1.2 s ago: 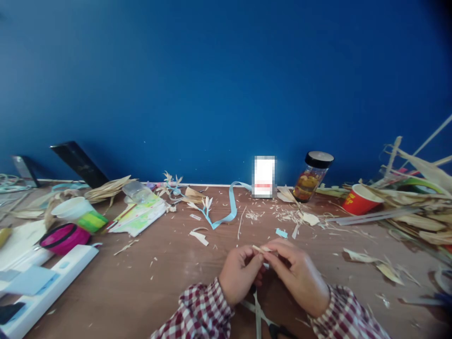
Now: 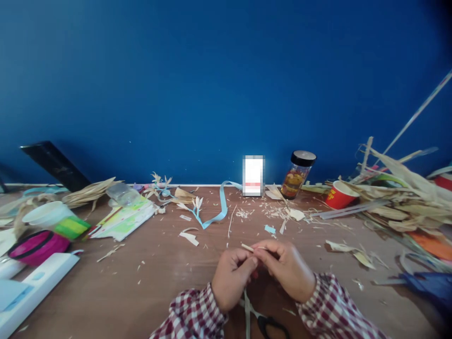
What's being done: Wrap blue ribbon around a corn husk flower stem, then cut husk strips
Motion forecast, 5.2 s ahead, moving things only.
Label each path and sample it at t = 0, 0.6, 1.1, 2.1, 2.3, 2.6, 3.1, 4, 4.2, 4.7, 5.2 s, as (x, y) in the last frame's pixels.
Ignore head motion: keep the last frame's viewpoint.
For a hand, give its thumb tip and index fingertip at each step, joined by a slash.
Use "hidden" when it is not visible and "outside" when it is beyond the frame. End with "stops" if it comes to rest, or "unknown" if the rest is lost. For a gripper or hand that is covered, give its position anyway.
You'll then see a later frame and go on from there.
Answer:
thin wooden stick: (249, 249) (257, 241) (254, 246) (246, 249) (246, 246) (247, 249) (269, 223) (247, 246) (249, 243) (248, 247) (246, 248)
pale corn husk strip: (253, 253) (259, 257) (249, 249) (250, 244) (250, 245) (251, 249) (264, 255) (253, 247) (252, 250) (252, 239) (254, 243)
left hand: (257, 256)/(258, 275) (258, 261)/(259, 279) (252, 248)/(252, 257) (254, 250)/(253, 255) (255, 252)/(253, 259) (254, 253)/(252, 264) (257, 255)/(263, 263) (252, 252)/(253, 264) (255, 254)/(258, 268) (248, 244)/(250, 254) (251, 250)/(250, 266)
right hand: (256, 248)/(249, 253) (265, 242)/(257, 237) (257, 252)/(255, 250) (256, 252)/(250, 245) (256, 249)/(249, 253) (254, 251)/(246, 248) (274, 228)/(265, 225) (255, 250)/(244, 250) (259, 243)/(250, 246) (258, 248)/(251, 239) (255, 250)/(244, 249)

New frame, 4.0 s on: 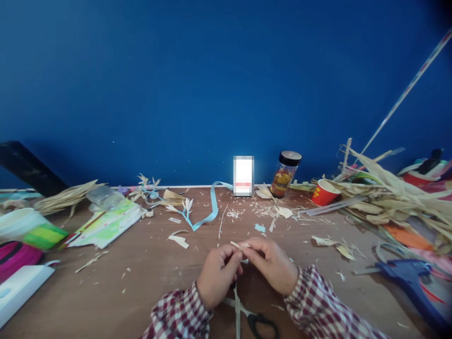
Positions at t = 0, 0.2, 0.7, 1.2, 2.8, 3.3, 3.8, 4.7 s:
thin wooden stick: (237, 246) (239, 243) (237, 247) (236, 248) (247, 237) (246, 237) (247, 237) (256, 223)
pale corn husk strip: (243, 247) (242, 250) (242, 239) (243, 242) hidden (178, 229) stops
narrow corn husk strip: (244, 261) (244, 261) (244, 261) (244, 261) (244, 261) (244, 261) (244, 261) (232, 229)
left hand: (242, 251)/(243, 264) (245, 254)/(248, 267) (238, 244)/(241, 254) (241, 249)/(240, 266) (185, 230)/(188, 229) (233, 252)/(234, 250) (239, 252)/(237, 251) (230, 233)/(230, 233)
right hand: (245, 249)/(234, 250) (248, 242)/(240, 246) (248, 247)/(241, 239) (244, 249)/(234, 249) (253, 241)/(249, 236) (255, 240)/(249, 237) (256, 240)/(249, 237) (269, 230)/(261, 225)

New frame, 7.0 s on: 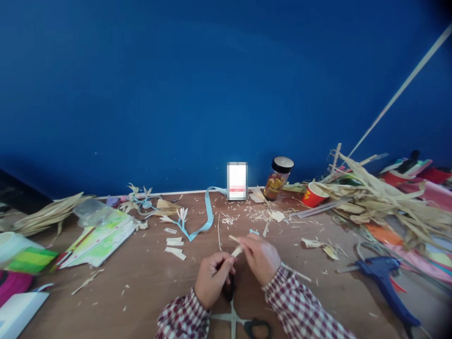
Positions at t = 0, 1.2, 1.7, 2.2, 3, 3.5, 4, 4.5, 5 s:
thin wooden stick: (234, 239) (256, 226) (230, 251) (256, 224) (239, 244) (235, 246) (230, 254) (231, 252) (256, 224)
left hand: (234, 258)/(236, 266) (235, 260)/(240, 266) (235, 259)/(237, 270) (238, 263)/(242, 270) (236, 259)/(238, 258) (232, 255)/(230, 257) (232, 256)/(230, 259) (236, 259)/(236, 267) (231, 258)/(236, 268)
right hand: (247, 241)/(240, 240) (260, 233)/(252, 229) (237, 255)/(229, 255) (260, 232)/(253, 232) (242, 258)/(238, 249) (243, 248)/(236, 251) (238, 257)/(236, 257) (238, 256)/(236, 260) (260, 231)/(254, 227)

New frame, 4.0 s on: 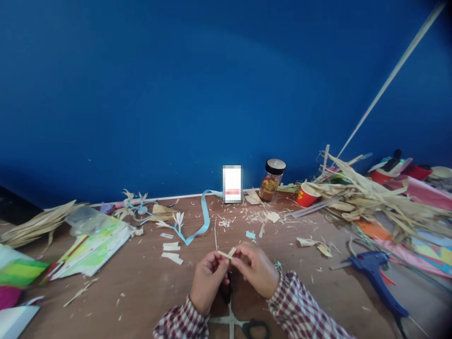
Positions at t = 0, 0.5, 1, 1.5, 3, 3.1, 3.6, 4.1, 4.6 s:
black-handled scissors: (232, 319) (232, 319) (232, 319) (232, 319) (232, 319) (232, 319) (231, 315) (244, 282) (235, 250)
thin wooden stick: (226, 255) (227, 253) (251, 224) (228, 252) (282, 241) stops
narrow corn husk strip: (231, 252) (233, 252) (231, 255) (230, 251) (215, 242) (214, 246) (208, 245) (206, 244) (216, 251)
left hand: (229, 258)/(227, 261) (232, 260)/(233, 268) (228, 260)/(233, 270) (231, 259)/(232, 269) (217, 249)/(219, 243) (217, 250)/(219, 243) (212, 250)/(214, 239) (212, 250)/(216, 243) (222, 256)/(226, 250)
right hand: (234, 258)/(232, 258) (234, 258)/(232, 262) (256, 232)/(250, 228) (234, 257)/(228, 251) (259, 230)/(253, 222) (253, 235)/(248, 228) (252, 333)/(251, 320) (258, 295)/(254, 293) (242, 255)/(238, 249)

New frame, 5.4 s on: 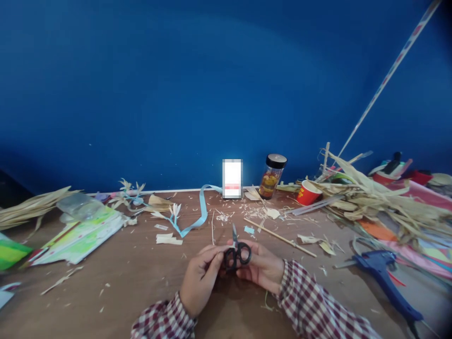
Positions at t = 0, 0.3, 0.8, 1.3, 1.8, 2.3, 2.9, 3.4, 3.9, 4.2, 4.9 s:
black-handled scissors: (236, 248) (239, 242) (243, 237) (239, 243) (238, 245) (237, 246) (238, 244) (238, 247) (235, 253) (238, 247) (237, 244)
narrow corn husk strip: (212, 239) (212, 239) (219, 248) stops
left hand: (224, 255)/(232, 246) (214, 245)/(218, 235) (211, 259)/(220, 243) (225, 259)/(231, 255) (224, 259)/(228, 262) (222, 256)/(225, 262) (206, 246)/(210, 261) (227, 265)/(239, 256) (230, 269)/(242, 271) (214, 257)/(221, 267) (216, 256)/(224, 256)
right hand: (241, 256)/(232, 243) (242, 254)/(236, 235) (246, 249)/(238, 230) (242, 259)/(233, 242) (240, 263)/(231, 244) (237, 265)/(229, 244) (246, 259)/(232, 245) (245, 252)/(232, 247) (244, 258)/(229, 257) (245, 255)/(231, 247) (244, 255)/(230, 242)

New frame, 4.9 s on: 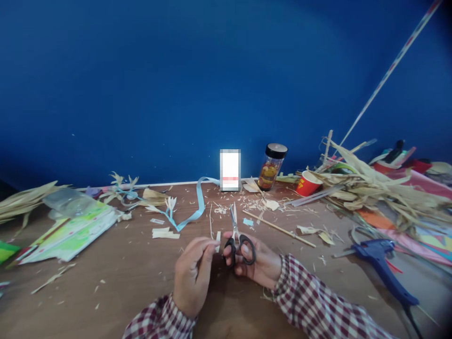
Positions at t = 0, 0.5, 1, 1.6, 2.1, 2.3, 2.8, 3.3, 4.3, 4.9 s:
narrow corn husk strip: (218, 239) (218, 239) (218, 239) (218, 239) (219, 236) (220, 238) (234, 244) (228, 248) (230, 248) (234, 245)
left hand: (214, 250)/(223, 250) (235, 271)/(237, 275) (219, 258)/(227, 253) (206, 239)/(208, 234) (219, 241)/(217, 235) (219, 240)/(219, 241) (226, 252)/(234, 245) (224, 250)/(227, 241) (225, 249)/(227, 247) (230, 248)/(231, 244)
right hand: (243, 249)/(229, 236) (237, 261)/(226, 239) (237, 248)/(235, 224) (246, 244)/(237, 224) (242, 248)/(234, 226) (242, 245)/(236, 224) (238, 247)/(238, 221) (234, 252)/(231, 230) (229, 258)/(228, 232) (234, 249)/(236, 225)

